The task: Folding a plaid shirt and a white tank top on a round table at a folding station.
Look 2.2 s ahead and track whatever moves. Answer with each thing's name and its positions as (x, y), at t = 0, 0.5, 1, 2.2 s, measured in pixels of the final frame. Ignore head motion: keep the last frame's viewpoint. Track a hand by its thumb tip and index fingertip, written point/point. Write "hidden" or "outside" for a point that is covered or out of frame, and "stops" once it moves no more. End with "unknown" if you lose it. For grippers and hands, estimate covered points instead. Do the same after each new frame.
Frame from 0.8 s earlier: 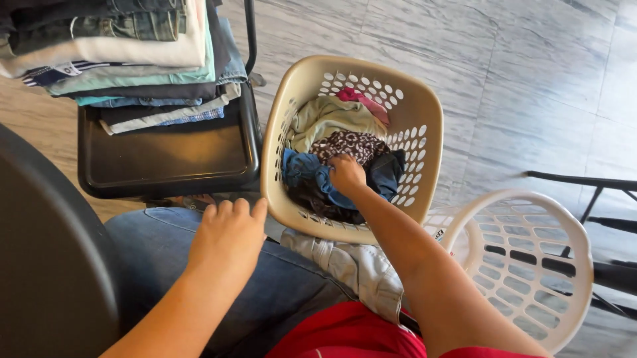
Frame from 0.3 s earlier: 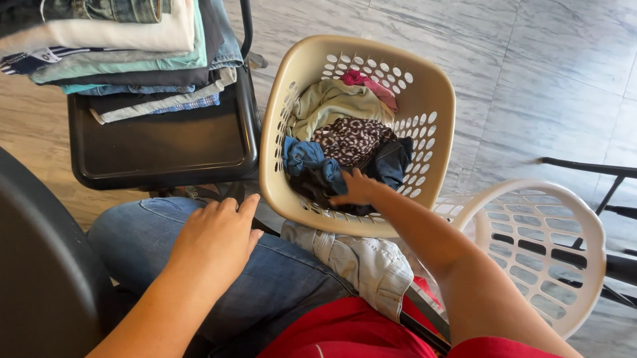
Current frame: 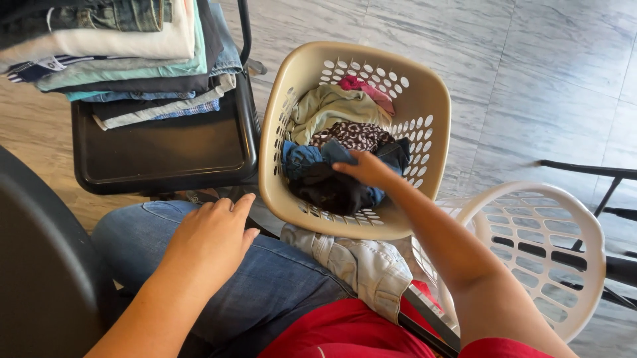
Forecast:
blue garment: (315, 157) (264, 91) (202, 171) outside
left hand: (252, 232)/(248, 198) (305, 223)/(284, 166) (111, 177)/(133, 141) unknown
right hand: (332, 167)/(342, 164) (282, 65)/(266, 120) (254, 240)/(244, 133) (180, 320)/(178, 302)

